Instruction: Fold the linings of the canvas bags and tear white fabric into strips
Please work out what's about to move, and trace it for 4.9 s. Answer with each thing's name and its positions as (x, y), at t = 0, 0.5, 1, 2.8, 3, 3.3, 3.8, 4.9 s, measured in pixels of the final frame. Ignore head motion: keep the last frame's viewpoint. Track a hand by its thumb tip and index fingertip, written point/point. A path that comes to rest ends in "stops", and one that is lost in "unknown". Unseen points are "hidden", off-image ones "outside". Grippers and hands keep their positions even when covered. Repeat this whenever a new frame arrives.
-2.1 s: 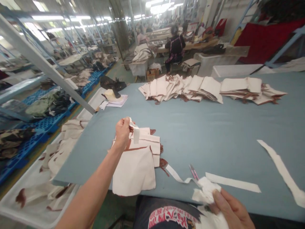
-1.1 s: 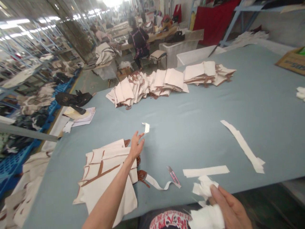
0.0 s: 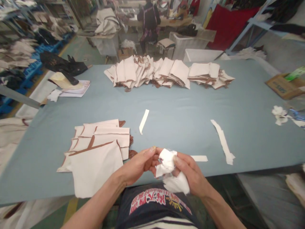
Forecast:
frayed white fabric piece: (170, 170) (165, 179) (154, 170) (111, 150) (115, 145) (130, 159) (148, 171) (137, 176)
white fabric strip: hidden hidden hidden hidden hidden (188, 149) (174, 159) (173, 127)
left hand: (156, 148)/(168, 159) (156, 170)/(158, 166) (132, 162)/(131, 162) (110, 142)/(110, 145) (115, 142)/(113, 146) (132, 149)/(132, 149) (159, 159)/(163, 150) (153, 160)/(148, 170)
right hand: (173, 156)/(170, 171) (165, 154)/(162, 165) (174, 162)/(168, 169) unknown

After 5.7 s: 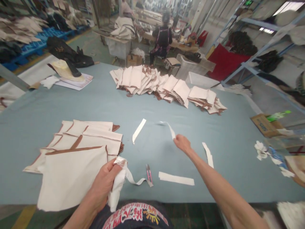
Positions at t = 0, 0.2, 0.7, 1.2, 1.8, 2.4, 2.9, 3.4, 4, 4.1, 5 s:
frayed white fabric piece: (118, 181) (125, 178) (127, 176) (112, 186) (120, 159) (118, 162) (125, 177) (114, 225) (120, 190) (124, 179) (131, 175)
white fabric strip: (169, 128) (168, 135) stops
left hand: (127, 160)/(127, 167) (132, 160)/(130, 166) (134, 152)/(133, 155) (110, 152)/(116, 155) (99, 153)/(113, 155) (101, 158)/(111, 160) (105, 175)/(104, 187) (76, 210)/outside (96, 165)/(93, 178) (96, 163)/(98, 169) (86, 167)/(95, 169)
right hand: (175, 136)/(177, 134) (168, 146)/(171, 144) (154, 164)/(152, 159) (125, 202)/(131, 170) (131, 186)/(135, 173) (131, 191)/(141, 167) (150, 176)/(137, 167) (144, 185)/(122, 208) (151, 168)/(139, 185) (156, 164)/(144, 172) (172, 159)/(161, 173)

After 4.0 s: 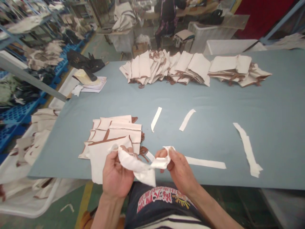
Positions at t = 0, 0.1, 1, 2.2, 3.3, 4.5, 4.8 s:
frayed white fabric piece: (144, 167) (147, 159) (152, 154) (154, 175) (194, 187) (157, 168) (154, 166)
white fabric strip: hidden hidden hidden hidden (117, 154) (139, 152) (139, 153)
left hand: (121, 148)/(121, 158) (122, 147)/(123, 151) (114, 150)/(121, 151) (121, 166)/(128, 179) (114, 150)/(125, 146) (137, 146)/(150, 142) (142, 153)/(149, 141)
right hand: (170, 147)/(161, 163) (175, 144)/(164, 153) (192, 137)/(182, 152) (180, 144)/(181, 153) (205, 158)/(205, 175) (160, 151)/(157, 174) (156, 148)/(148, 166)

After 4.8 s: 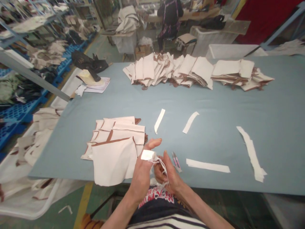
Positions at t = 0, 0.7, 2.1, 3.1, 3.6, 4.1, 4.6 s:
frayed white fabric piece: (162, 168) (182, 162) (168, 152) (181, 172) (197, 165) (205, 162) (204, 157)
white fabric strip: (148, 155) (154, 154) (156, 153) (162, 152) (183, 149) (176, 147) (173, 141)
left hand: (152, 155)/(158, 143) (152, 151)/(151, 142) (155, 156)/(160, 148) (148, 162)/(146, 165) (170, 139)/(175, 135) (169, 151)/(166, 156) (157, 143)/(153, 150)
right hand: (165, 150)/(156, 168) (190, 142)/(180, 143) (163, 155)/(160, 160) (175, 147)/(180, 153) (187, 145)/(192, 151) (199, 138)/(206, 146) (201, 137)/(204, 145)

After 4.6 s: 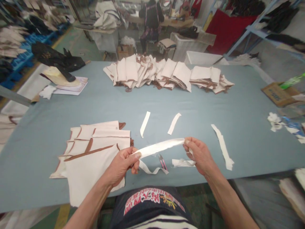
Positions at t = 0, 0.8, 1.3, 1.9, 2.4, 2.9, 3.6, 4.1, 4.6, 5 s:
frayed white fabric piece: (187, 161) (202, 167) (215, 186) (232, 190) (235, 173) (218, 168) (174, 181) (172, 179) (167, 186) (163, 187)
white fabric strip: (159, 147) (149, 122) (163, 104) (162, 111) (160, 128) stops
left hand: (142, 153)/(138, 159) (151, 113)/(143, 117) (167, 99)/(165, 99) (162, 113)/(161, 113) (157, 137)/(153, 134) (171, 150)/(172, 149) (165, 175)/(181, 184) (165, 204)/(165, 178) (151, 211)/(154, 178) (144, 204)/(148, 178)
right hand: (183, 142)/(187, 148) (200, 148)/(193, 154) (215, 169)/(201, 175) (236, 172)/(217, 176) (237, 154)/(220, 161) (235, 142)/(209, 144) (208, 139)/(183, 138) (211, 147)/(185, 142) (204, 155)/(181, 149) (179, 176)/(171, 168)

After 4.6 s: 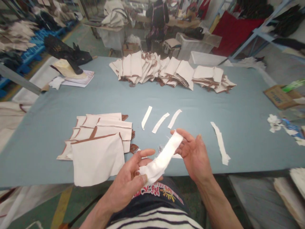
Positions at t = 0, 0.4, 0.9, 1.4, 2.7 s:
frayed white fabric piece: (162, 160) (159, 161) (160, 160) (161, 154) (158, 154)
left hand: (147, 175)/(152, 155) (142, 174)/(146, 158) (147, 175)/(149, 160) (137, 175)/(140, 158) (157, 146)/(152, 158)
right hand: (196, 134)/(177, 132) (174, 152)/(166, 141) (180, 136)/(178, 130) (175, 136)/(173, 125) (160, 146)/(159, 150)

